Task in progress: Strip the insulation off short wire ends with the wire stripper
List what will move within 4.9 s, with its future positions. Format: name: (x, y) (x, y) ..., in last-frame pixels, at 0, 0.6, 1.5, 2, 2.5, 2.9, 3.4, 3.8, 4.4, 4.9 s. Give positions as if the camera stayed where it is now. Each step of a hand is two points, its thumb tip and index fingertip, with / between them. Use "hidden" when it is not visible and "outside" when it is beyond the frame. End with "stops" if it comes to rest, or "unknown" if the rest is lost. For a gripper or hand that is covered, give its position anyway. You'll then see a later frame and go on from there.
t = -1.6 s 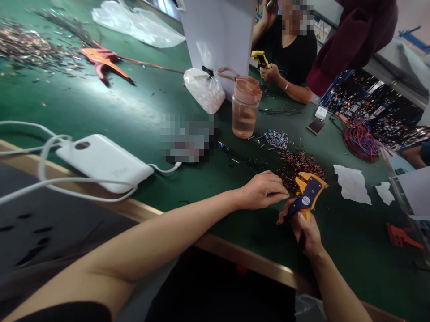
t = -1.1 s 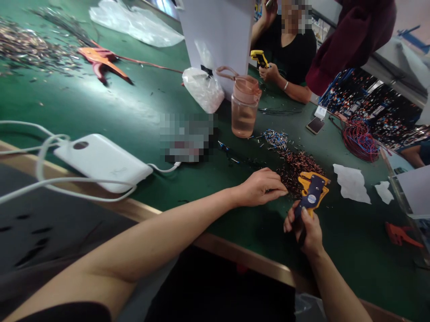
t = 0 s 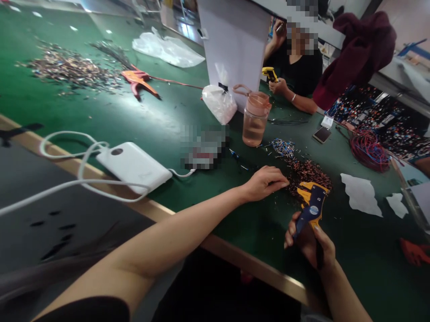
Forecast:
yellow and navy wire stripper: (313, 207) (315, 208) (314, 203) (313, 205) (320, 203) (317, 204) (314, 208) (315, 210) (323, 206) (314, 205)
bunch of short black wires: (289, 183) (290, 187) (294, 197) (295, 202) (291, 188) (290, 184) (290, 185) (290, 186) (289, 187) (294, 200)
left hand: (287, 184)/(287, 187) (288, 187)/(287, 189) (292, 198)/(291, 201) (294, 203)/(293, 207) (289, 190)/(289, 192) (288, 185)/(288, 187) (287, 186)/(288, 188) (288, 187)/(288, 189) (288, 188)/(287, 191) (293, 200)/(292, 203)
right hand: (316, 228)/(295, 219) (310, 226)/(302, 230) (306, 220)/(296, 211) (304, 218)/(297, 218) (318, 217)/(304, 211) (320, 222)/(301, 216) (316, 227)/(297, 223) (312, 228)/(301, 231) (316, 224)/(303, 210) (302, 221)/(295, 211)

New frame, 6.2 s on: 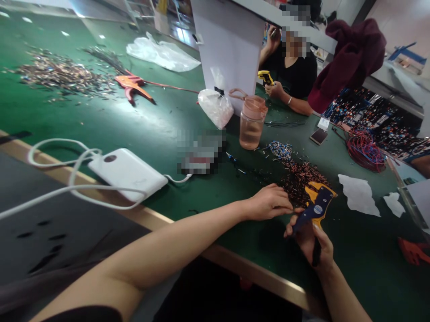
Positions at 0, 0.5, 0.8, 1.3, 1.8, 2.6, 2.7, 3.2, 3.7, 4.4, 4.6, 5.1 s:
yellow and navy wire stripper: (318, 207) (339, 209) (331, 210) (321, 208) (310, 213) (315, 214) (319, 211) (312, 207) (311, 208) (313, 210) (316, 206) (309, 212)
bunch of short black wires: (293, 210) (296, 206) (297, 202) (282, 178) (285, 182) (286, 184) (284, 180) (291, 192) (295, 199) (293, 197) (291, 190) (288, 186)
left hand: (292, 212)/(291, 213) (295, 206)/(295, 208) (299, 205)/(298, 204) (286, 177)/(283, 182) (288, 181)/(284, 186) (289, 183)/(284, 186) (288, 181)/(284, 184) (294, 193)/(290, 195) (299, 201)/(294, 202) (297, 199)/(291, 200) (293, 192)/(289, 193) (290, 187)/(287, 188)
right hand: (315, 224)/(300, 213) (332, 219)/(322, 207) (324, 222)/(313, 209) (320, 228)/(302, 211) (312, 238)/(290, 221) (309, 232)/(297, 227) (313, 232)/(298, 218) (302, 226)/(293, 214) (300, 223)/(291, 218) (302, 223)/(296, 228) (311, 223)/(297, 219) (311, 234)/(289, 226)

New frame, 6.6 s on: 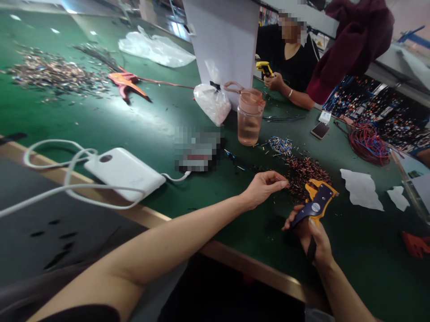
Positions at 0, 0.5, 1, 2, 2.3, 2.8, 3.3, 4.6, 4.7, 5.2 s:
yellow and navy wire stripper: (316, 205) (312, 204) (312, 206) (308, 207) (306, 208) (306, 208) (309, 211) (318, 205) (314, 206) (313, 209)
bunch of short black wires: (288, 183) (294, 194) (296, 199) (288, 179) (288, 181) (290, 185) (291, 187) (294, 192) (294, 194) (299, 201)
left hand: (290, 185)/(286, 184) (296, 196)/(291, 195) (297, 201)/(295, 201) (288, 181)/(288, 180) (288, 181)/(287, 181) (291, 187)/(289, 187) (291, 188)/(290, 189) (294, 194)/(291, 197) (295, 195)/(292, 198) (297, 203)/(297, 207)
right hand: (309, 220)/(297, 210) (302, 220)/(293, 212) (300, 219)/(294, 219) (311, 229)/(290, 221) (309, 230)/(288, 222) (307, 228)/(289, 224) (303, 228)/(293, 232) (308, 223)/(297, 212) (303, 223)/(294, 213) (298, 222)/(293, 224)

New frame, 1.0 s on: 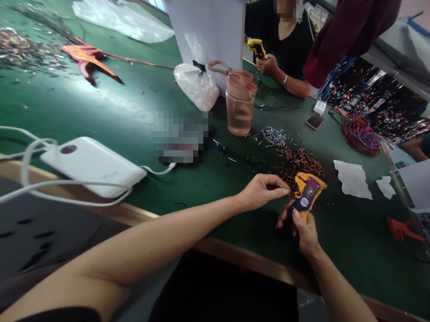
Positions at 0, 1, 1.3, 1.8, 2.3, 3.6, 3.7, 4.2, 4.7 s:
bunch of short black wires: (290, 191) (282, 171) (282, 172) (284, 177) (285, 179) (288, 184) (288, 186) (293, 193) (290, 186)
left hand: (291, 193)/(289, 193) (282, 173)/(282, 172) (282, 173)/(281, 173) (285, 178)/(283, 179) (285, 179)/(284, 181) (288, 186)/(285, 189) (289, 187)/(285, 190) (291, 195)/(291, 198) (288, 189)/(287, 192)
right hand: (293, 210)/(288, 210) (304, 220)/(284, 213) (303, 221)/(282, 214) (300, 219)/(283, 216) (297, 219)/(287, 223) (301, 214)/(291, 204) (297, 214)/(288, 205) (292, 214)/(287, 215) (300, 210)/(292, 210)

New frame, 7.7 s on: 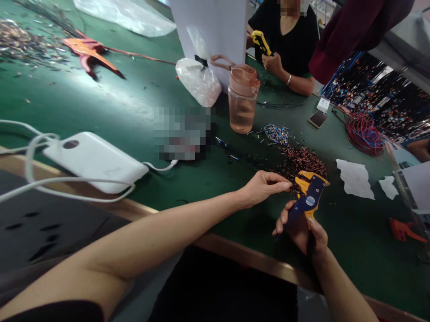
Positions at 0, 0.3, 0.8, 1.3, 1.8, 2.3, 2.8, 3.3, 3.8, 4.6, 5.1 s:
yellow and navy wire stripper: (310, 198) (305, 199) (304, 198) (306, 199) (309, 198) (302, 198) (303, 197) (302, 199) (323, 192) (356, 195) (374, 202)
bunch of short black wires: (292, 185) (292, 187) (296, 193) (295, 193) (289, 179) (294, 190) (297, 195) (297, 199) (284, 171) (280, 175) (283, 179)
left hand: (292, 186)/(290, 189) (292, 187)/(288, 192) (295, 195)/(292, 199) (294, 196)/(292, 195) (289, 180)/(289, 185) (295, 192)/(289, 191) (299, 196)/(292, 199) (297, 200)/(293, 199) (285, 171)/(282, 172) (279, 179)/(281, 177) (284, 181)/(280, 181)
right hand: (309, 219)/(288, 207) (294, 217)/(285, 207) (289, 214)/(282, 215) (293, 211)/(290, 217) (303, 217)/(288, 208) (290, 214)/(282, 210) (290, 211)/(281, 216) (288, 210)/(284, 226) (315, 200)/(305, 197) (338, 197)/(334, 190) (347, 198)/(348, 193)

